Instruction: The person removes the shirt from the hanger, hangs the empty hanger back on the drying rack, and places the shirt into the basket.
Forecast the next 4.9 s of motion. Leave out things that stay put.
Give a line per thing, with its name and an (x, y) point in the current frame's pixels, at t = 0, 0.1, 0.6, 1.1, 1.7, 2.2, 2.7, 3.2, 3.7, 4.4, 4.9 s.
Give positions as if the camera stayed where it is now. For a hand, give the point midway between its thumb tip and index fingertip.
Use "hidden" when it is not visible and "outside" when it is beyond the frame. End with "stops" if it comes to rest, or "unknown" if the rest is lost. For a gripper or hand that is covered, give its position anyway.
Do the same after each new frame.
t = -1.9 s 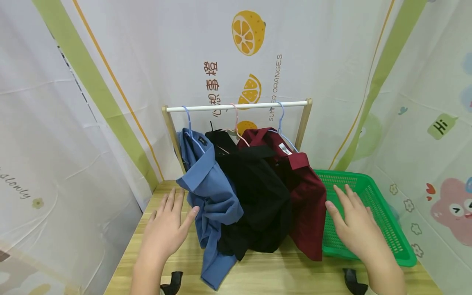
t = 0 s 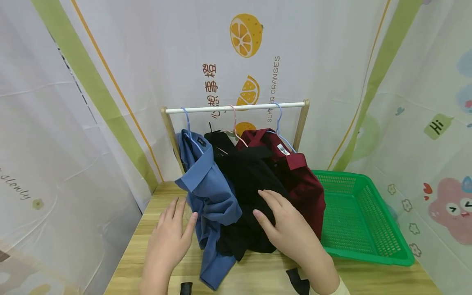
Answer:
blue collared shirt: (210, 202) (210, 202) (210, 202) (210, 202) (209, 202) (211, 199) (213, 197) (221, 200) (227, 203) (233, 208) (239, 210)
light blue plastic hanger: (194, 143) (194, 143) (194, 143) (194, 143) (194, 143) (196, 141) (201, 138) (205, 138) (212, 139) (216, 143) (218, 151)
left hand: (186, 206) (185, 205) (186, 198) (183, 193) (177, 193) (178, 192) (180, 182) (178, 168) (177, 160) (173, 150) (174, 143)
right hand: (253, 204) (247, 202) (231, 189) (224, 183) (211, 174) (216, 168) (226, 164) (240, 170) (253, 169) (261, 172) (275, 179)

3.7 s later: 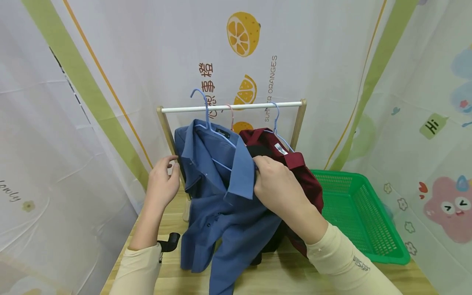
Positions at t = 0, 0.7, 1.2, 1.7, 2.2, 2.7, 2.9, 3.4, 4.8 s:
blue collared shirt: (225, 204) (231, 209) (237, 210) (237, 215) (242, 226) (247, 233) (249, 237) (248, 245) (247, 244)
light blue plastic hanger: (209, 139) (213, 143) (215, 151) (216, 162) (226, 178) (233, 195) (234, 201) (234, 214) (238, 214)
left hand: (173, 160) (170, 150) (170, 143) (165, 151) (173, 172) (181, 192) (182, 199) (184, 213) (189, 213)
right hand: (251, 170) (259, 172) (273, 179) (282, 183) (291, 190) (295, 199) (296, 206) (296, 218) (294, 219)

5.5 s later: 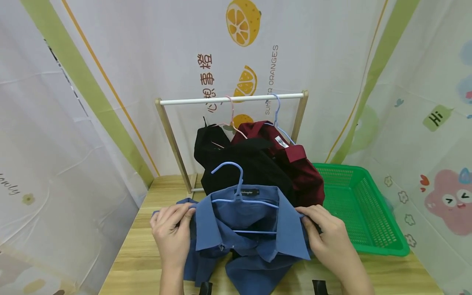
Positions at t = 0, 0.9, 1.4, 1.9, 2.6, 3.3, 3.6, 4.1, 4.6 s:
light blue plastic hanger: (238, 208) (239, 208) (242, 209) (244, 209) (243, 208) (244, 209) (242, 209) (245, 209) (249, 210)
right hand: (295, 215) (285, 211) (289, 210) (287, 211) (291, 213) (282, 208) (289, 208) (298, 214) (288, 212)

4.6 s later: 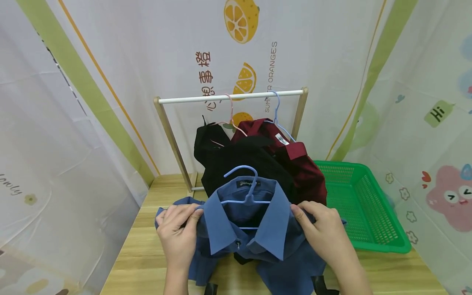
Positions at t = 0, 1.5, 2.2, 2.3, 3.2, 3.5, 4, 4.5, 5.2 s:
light blue plastic hanger: (249, 209) (258, 208) (264, 206) (265, 206) (264, 206) (264, 207) (268, 207) (266, 207) (273, 205)
left hand: (198, 208) (198, 208) (186, 205) (183, 204) (189, 205) (183, 205) (186, 205) (185, 206) (189, 211)
right hand: (288, 210) (293, 209) (300, 208) (301, 208) (300, 206) (300, 208) (295, 206) (290, 205) (309, 202)

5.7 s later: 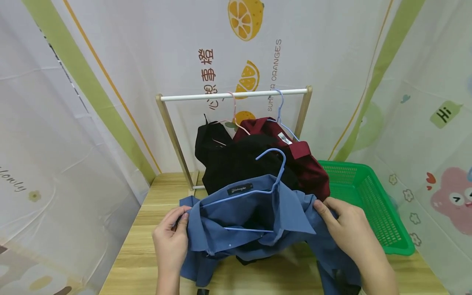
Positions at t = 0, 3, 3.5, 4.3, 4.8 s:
blue collared shirt: (263, 232) (262, 227) (261, 231) (262, 235) (266, 242)
light blue plastic hanger: (271, 202) (281, 192) (278, 194) (273, 198) (268, 210)
right hand: (314, 211) (318, 201) (315, 201) (308, 201) (304, 208)

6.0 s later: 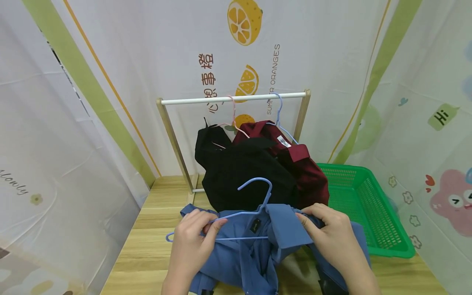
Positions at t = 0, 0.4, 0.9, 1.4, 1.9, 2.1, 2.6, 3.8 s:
light blue plastic hanger: (260, 218) (256, 218) (243, 217) (229, 217) (219, 219) stops
left hand: (219, 225) (216, 226) (201, 225) (188, 225) (177, 224) stops
right hand: (294, 218) (293, 216) (306, 211) (322, 207) (338, 213) (342, 216) (347, 214) (293, 260)

